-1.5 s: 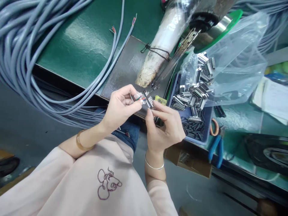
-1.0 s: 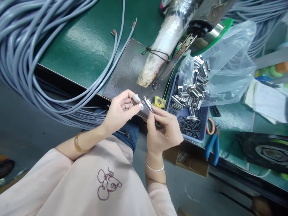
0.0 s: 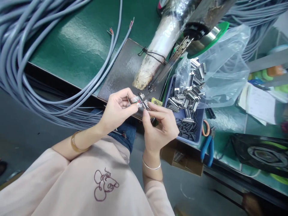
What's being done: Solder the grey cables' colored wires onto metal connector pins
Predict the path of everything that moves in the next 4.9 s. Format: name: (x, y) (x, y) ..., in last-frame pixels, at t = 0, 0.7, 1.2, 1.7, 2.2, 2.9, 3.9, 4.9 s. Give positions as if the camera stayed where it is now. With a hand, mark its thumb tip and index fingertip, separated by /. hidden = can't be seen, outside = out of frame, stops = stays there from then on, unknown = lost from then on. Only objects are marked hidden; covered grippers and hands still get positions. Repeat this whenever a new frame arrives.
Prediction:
grey cable with colored wires: (128, 106) (127, 110) (128, 120) (127, 122) (127, 123) (124, 125) (126, 111) (126, 108)
metal multi-pin connector: (144, 101) (145, 106) (145, 120) (143, 121) (142, 120) (142, 120) (141, 105) (141, 102)
left hand: (141, 108)/(132, 105) (141, 113)/(136, 108) (140, 127)/(135, 119) (139, 129)/(134, 120) (138, 130)/(136, 120) (139, 127)/(138, 125) (139, 109)/(132, 109) (140, 107)/(132, 107)
right hand: (144, 110)/(144, 113) (145, 114)/(145, 119) (158, 126)/(156, 118) (145, 128)/(143, 119) (145, 125)/(141, 117) (143, 124)/(141, 125) (143, 115)/(143, 118) (144, 112)/(144, 115)

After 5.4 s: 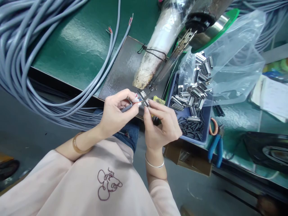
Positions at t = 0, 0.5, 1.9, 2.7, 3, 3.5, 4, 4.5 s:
grey cable with colored wires: (127, 108) (126, 110) (121, 120) (127, 106) (127, 105) (127, 105) (126, 105) (126, 118)
metal multi-pin connector: (144, 98) (142, 102) (140, 112) (142, 99) (143, 98) (142, 98) (143, 98) (142, 114)
left hand: (139, 104)/(135, 107) (137, 108)/(134, 110) (136, 124)/(132, 116) (139, 106)/(132, 105) (139, 104)/(132, 103) (139, 106)/(133, 106) (138, 106)/(132, 105) (135, 121)/(132, 120)
right hand: (145, 107)/(145, 110) (143, 112)/(143, 116) (143, 118)/(144, 122) (145, 111)/(146, 117) (144, 108)/(144, 113) (143, 107)/(144, 114) (143, 108)/(144, 115) (152, 115)/(153, 120)

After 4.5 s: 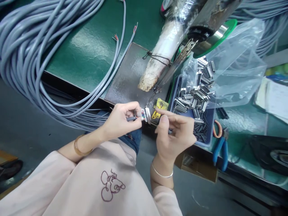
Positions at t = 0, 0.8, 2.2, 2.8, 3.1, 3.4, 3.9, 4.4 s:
grey cable with colored wires: (131, 119) (128, 126) (129, 120) (129, 115) (132, 109) stops
metal multi-pin connector: (148, 115) (148, 127) (145, 115) (143, 109) (146, 104) (148, 102) stops
left hand: (141, 121)/(137, 121) (142, 130)/(134, 124) (142, 122)/(138, 120) (143, 115)/(135, 114) (144, 109)/(137, 108) (146, 106)/(139, 105) (145, 109)/(139, 107) (142, 109)/(140, 111)
right hand: (157, 116)/(158, 120) (168, 135)/(164, 134) (161, 124)/(158, 124) (147, 118)/(147, 122) (150, 114)/(149, 121) (150, 111)/(151, 118) (149, 114)/(149, 120) (150, 112)/(150, 118)

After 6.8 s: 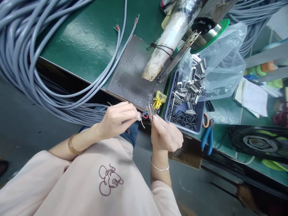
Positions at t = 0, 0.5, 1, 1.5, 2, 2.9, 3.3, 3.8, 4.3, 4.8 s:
grey cable with colored wires: (133, 117) (130, 118) (131, 113) (129, 114) (132, 109) (132, 114) (132, 116) (131, 117) (131, 109) (130, 107)
metal multi-pin connector: (151, 112) (155, 116) (150, 115) (151, 120) (146, 111) (149, 112) (147, 115) (151, 114) (146, 107) (146, 102)
thin metal rod: (173, 107) (176, 106) (179, 105) (185, 105) (191, 104) (173, 103) (165, 102) hidden hidden hidden
left hand: (139, 116)/(138, 122) (140, 117)/(141, 120) (142, 117)/(140, 114) (142, 120)/(143, 123) (144, 113)/(140, 112) (141, 114)/(142, 118) (141, 117)/(141, 120) (144, 115)/(138, 112) (147, 114)/(136, 112) (147, 109)/(137, 107)
right hand: (154, 119)/(150, 117) (155, 115)/(152, 116) (178, 118)/(169, 119) (174, 106)/(177, 110) (192, 107)/(194, 112) (153, 110)/(152, 118) (149, 109)/(150, 118) (184, 114)/(190, 109) (147, 117)/(146, 120) (160, 114)/(163, 112)

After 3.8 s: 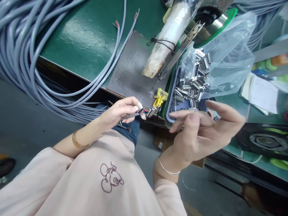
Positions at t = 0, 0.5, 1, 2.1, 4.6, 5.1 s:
grey cable with colored wires: (130, 115) (130, 107) (130, 105) (134, 96) (134, 101) (127, 113)
metal multi-pin connector: (151, 112) (146, 105) (146, 99) (149, 89) (150, 99) (142, 111)
left hand: (144, 113)/(138, 110) (147, 112)/(136, 110) (147, 107)/(137, 105) (146, 95)/(139, 96) (151, 100)/(137, 101) (140, 114)/(138, 112)
right hand: (185, 112)/(191, 106) (148, 115)/(146, 118) (161, 112)/(164, 110) (152, 103)/(153, 105) unknown

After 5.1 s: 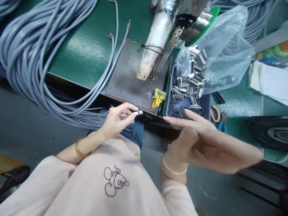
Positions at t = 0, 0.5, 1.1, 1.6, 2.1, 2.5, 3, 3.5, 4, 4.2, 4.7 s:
grey cable with colored wires: (102, 86) (103, 79) (67, 70) (154, 138) (127, 111) (134, 111) (134, 109) (135, 111) (133, 113) (134, 113) (135, 116)
metal multi-pin connector: hidden hidden hidden (216, 101) (201, 111) (153, 102) (148, 105) (154, 104) (156, 103) (151, 103) (145, 107)
thin metal rod: hidden hidden hidden hidden (185, 104) (159, 87) (163, 87) (161, 86) (160, 86) (162, 84) (164, 83)
left hand: (139, 115)/(137, 114) (115, 81)/(109, 80) (78, 63)/(64, 60) (168, 144)/(169, 143) (139, 112)/(134, 110) (146, 116)/(143, 113) (148, 111)/(141, 110) (147, 115)/(139, 113) (144, 117)/(138, 113) (145, 119)/(139, 114) (146, 124)/(141, 118)

